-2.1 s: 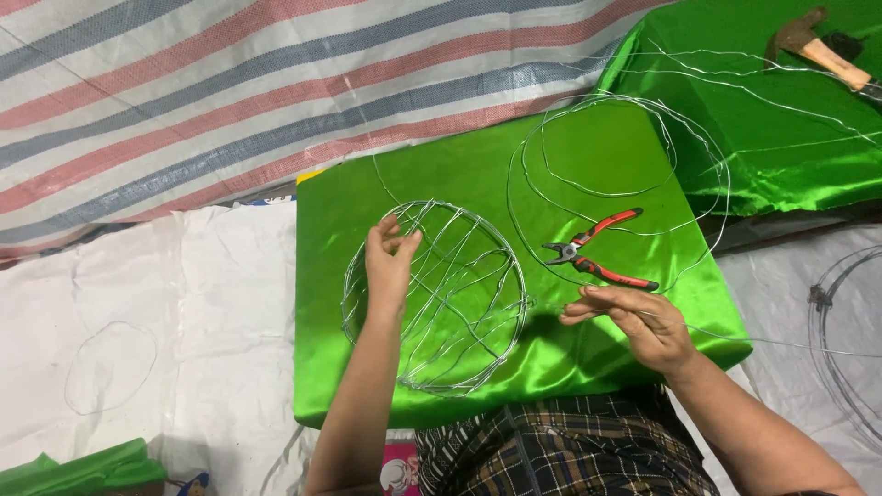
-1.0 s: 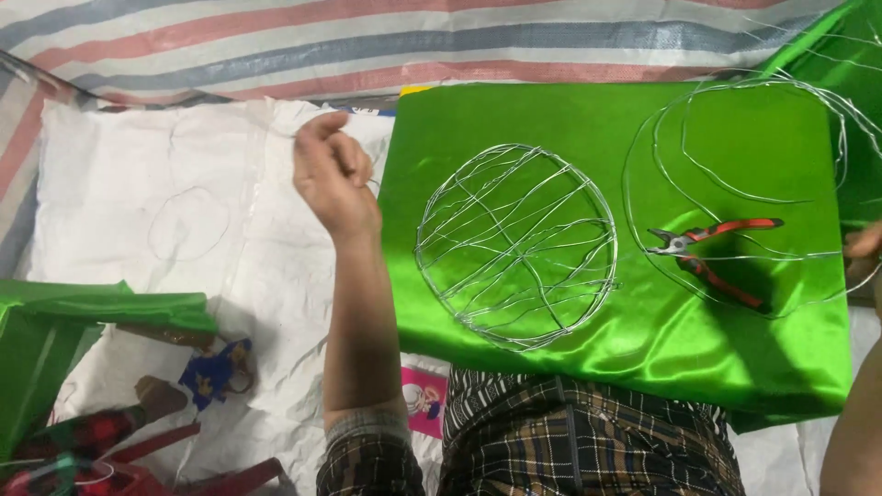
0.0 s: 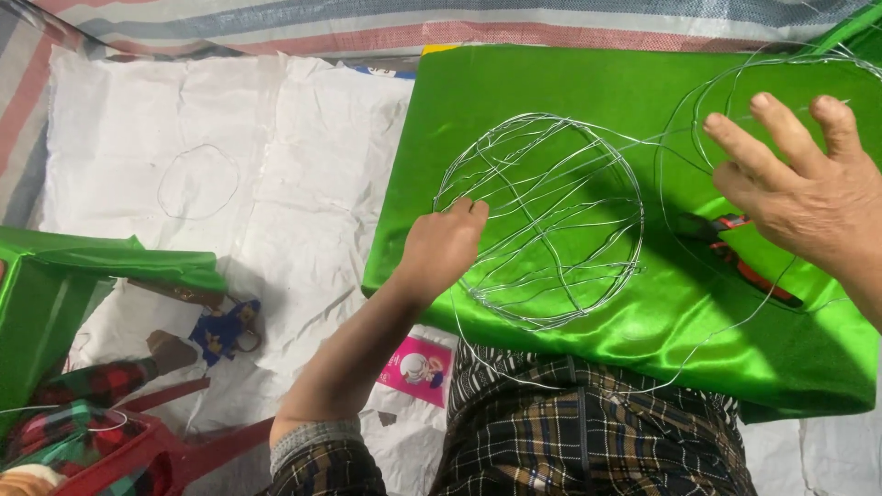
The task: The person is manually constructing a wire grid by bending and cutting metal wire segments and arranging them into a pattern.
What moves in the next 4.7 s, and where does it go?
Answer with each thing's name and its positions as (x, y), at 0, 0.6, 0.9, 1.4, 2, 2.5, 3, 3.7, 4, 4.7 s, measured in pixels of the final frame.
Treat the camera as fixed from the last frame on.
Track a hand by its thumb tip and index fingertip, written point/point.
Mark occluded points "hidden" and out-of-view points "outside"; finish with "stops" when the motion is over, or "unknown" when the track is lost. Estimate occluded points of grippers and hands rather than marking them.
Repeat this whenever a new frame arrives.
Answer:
long silver wire strand: (606, 152) (616, 169) (614, 160) (599, 83) (596, 100) (553, 145) (563, 173) (557, 176) (548, 167) (582, 22)
left hand: (452, 229)/(473, 224) (529, 180)/(554, 160) (549, 168)/(553, 178) (455, 148)/(464, 154) (459, 168)/(468, 176) (468, 193)/(481, 199) (481, 201)/(493, 206) (498, 208)/(497, 224) (475, 195)/(476, 213) (400, 170)/(417, 177)
right hand: (747, 159)/(739, 175) (722, 186)/(678, 174) (669, 200)/(684, 98) (715, 209)/(706, 203) (707, 190)/(710, 164) (613, 139)/(612, 144) (623, 158)/(625, 141) (594, 163)/(621, 151) (605, 154)/(602, 151) (712, 128)/(667, 127)

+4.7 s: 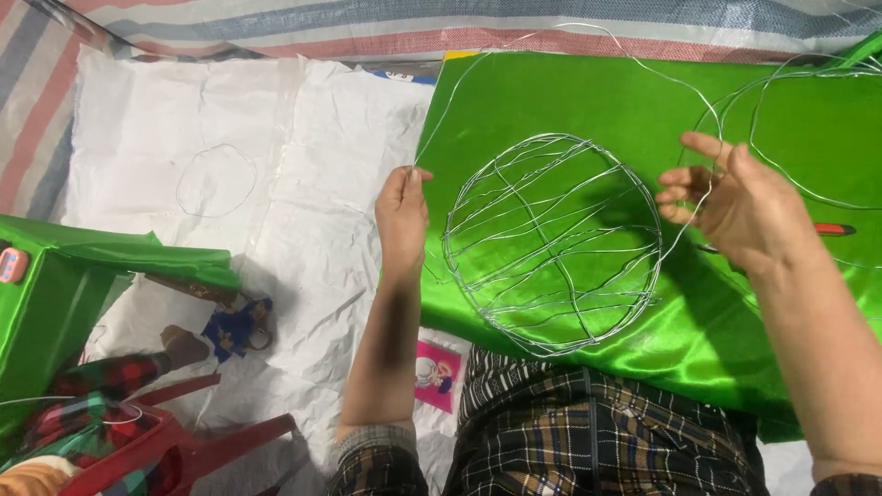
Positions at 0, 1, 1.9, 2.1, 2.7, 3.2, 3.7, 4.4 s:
long silver wire strand: (599, 30) (609, 133) (624, 153) (622, 148) (622, 98) (555, 30) (596, 92) (563, 130)
left hand: (413, 173)/(430, 180) (439, 210)/(449, 220) (458, 218)/(475, 224) (464, 217)/(486, 223) (477, 182)/(491, 196) (432, 176)/(448, 179) (432, 225)/(446, 232) (406, 241)/(414, 242)
right hand: (730, 138)/(683, 136) (723, 172)/(696, 169) (754, 160)/(715, 158) (761, 160)/(728, 141) (750, 146)/(732, 120) (671, 231)/(653, 229) (720, 249)/(701, 224) (660, 267)/(662, 258)

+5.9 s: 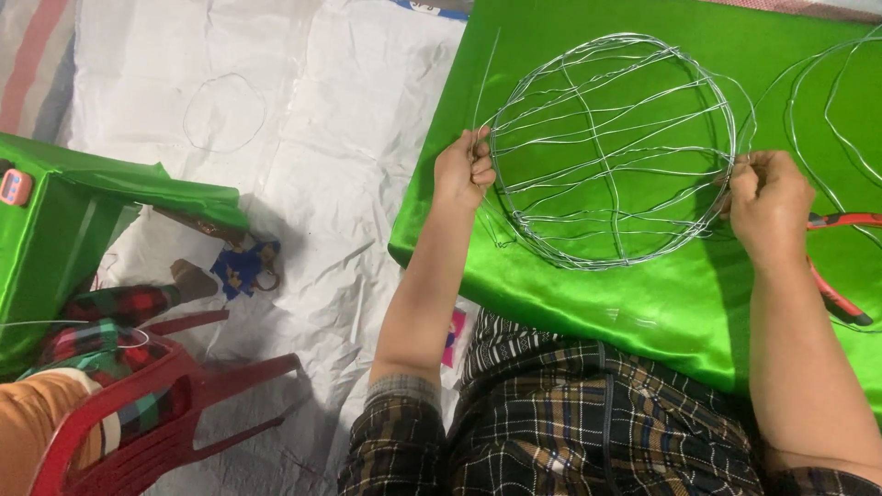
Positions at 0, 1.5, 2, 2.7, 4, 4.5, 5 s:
round wire grid: (612, 152) (611, 151) (612, 152) (623, 191) stops
long silver wire strand: (634, 37) (637, 37) (659, 20) (663, 4) outside outside outside
left hand: (468, 133)/(487, 130) (484, 134)/(483, 128) (479, 127)/(485, 125) (408, 142)/(415, 141) (416, 147)/(419, 138) (422, 162)/(426, 151) (445, 152)/(454, 140)
right hand: (744, 166)/(740, 166) (721, 173)/(731, 167) (742, 168)/(745, 166) (732, 270)/(704, 270) (638, 270)/(622, 245) (597, 290)/(589, 242) (586, 295)/(583, 247)

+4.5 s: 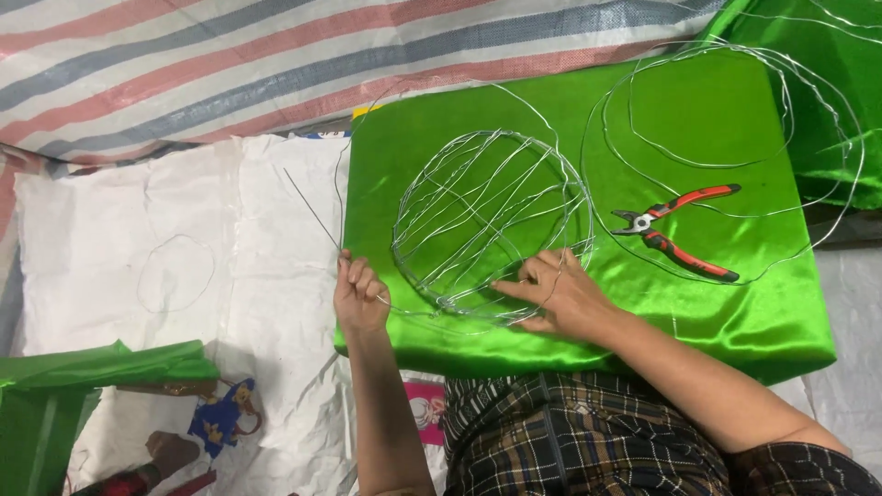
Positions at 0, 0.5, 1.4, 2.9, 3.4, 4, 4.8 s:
long silver wire strand: (475, 83) (499, 56) (648, 73) (668, 56) (590, 27) (674, 120) (645, 77)
left hand: (343, 262)/(342, 252) (354, 249)/(357, 238) (363, 246)/(368, 233) (435, 222)/(443, 219) (419, 225)/(427, 219) (400, 218)/(407, 211) (396, 223)/(400, 215)
right hand: (520, 321)/(495, 283) (511, 329)/(489, 289) (527, 313)/(497, 278) outside/(876, 228) (758, 200)/(726, 191) (697, 193)/(672, 182) (691, 182)/(667, 169)

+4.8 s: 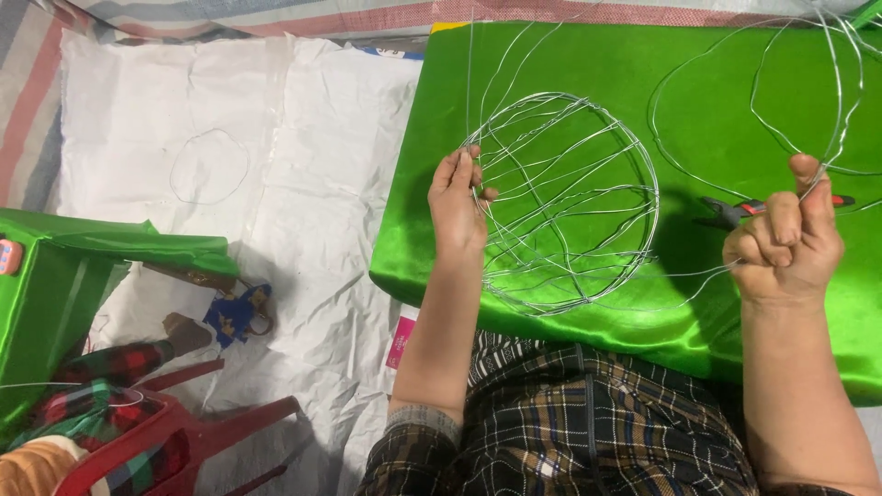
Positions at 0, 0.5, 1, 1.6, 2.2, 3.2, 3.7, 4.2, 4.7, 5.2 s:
long silver wire strand: (827, 41) (588, 36) (579, 27) (561, 83) (566, 71) (583, 11) (745, 147) (622, 312) (544, 267) (541, 261)
left hand: (466, 158)/(472, 150) (425, 181)/(433, 173) (413, 188)/(420, 182) (421, 198)/(428, 192) (423, 196)/(429, 190) (426, 163)/(442, 161) (499, 210)/(511, 211) (382, 154)/(395, 152) (397, 162)/(406, 153) (390, 193)/(406, 186)
right hand: (824, 182)/(800, 161) (690, 201)/(692, 170) (713, 207)/(705, 181) (672, 214)/(666, 202) (680, 215)/(682, 198) (754, 224)/(748, 211) outside/(876, 320) (733, 299)/(751, 247) (633, 295)/(621, 279) (622, 293)/(606, 274)

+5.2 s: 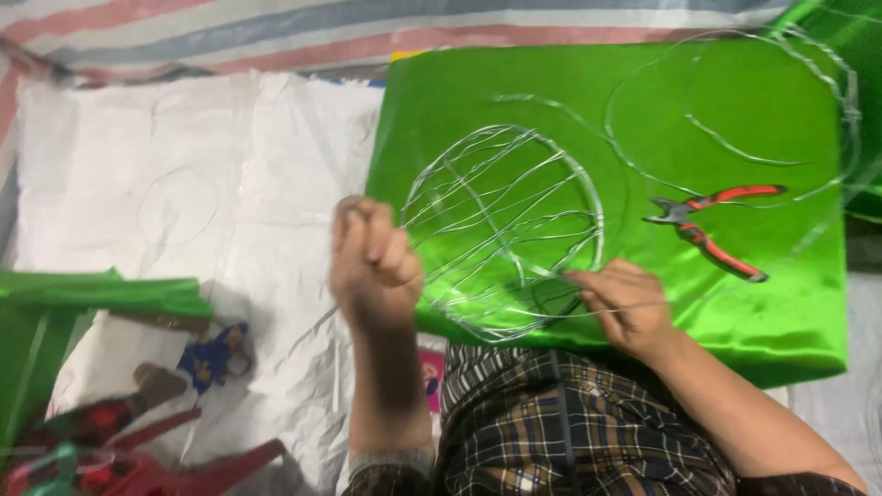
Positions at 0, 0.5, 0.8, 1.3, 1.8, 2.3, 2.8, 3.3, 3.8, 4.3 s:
long silver wire strand: (503, 269) (475, 309) (499, 320) (621, 143) (573, 158) (581, 179) (586, 174) (590, 159) (595, 136) (587, 138)
left hand: (350, 215)/(364, 207) (302, 221)/(314, 213) (361, 203)/(371, 197) (554, 152)/(574, 163) (512, 162)/(523, 174) (512, 170)/(526, 176) (504, 178)/(514, 188) (478, 208)/(501, 212) (475, 215)/(478, 209) (475, 211)/(466, 209)
right hand: (584, 292)/(568, 276) (549, 349)/(529, 325) (587, 364)/(563, 345) (689, 116)/(700, 67) (635, 148)/(612, 135) (688, 221)/(635, 178) (655, 182)/(665, 174) (718, 173)/(715, 158) (724, 162)/(729, 150) (706, 171)/(711, 161)

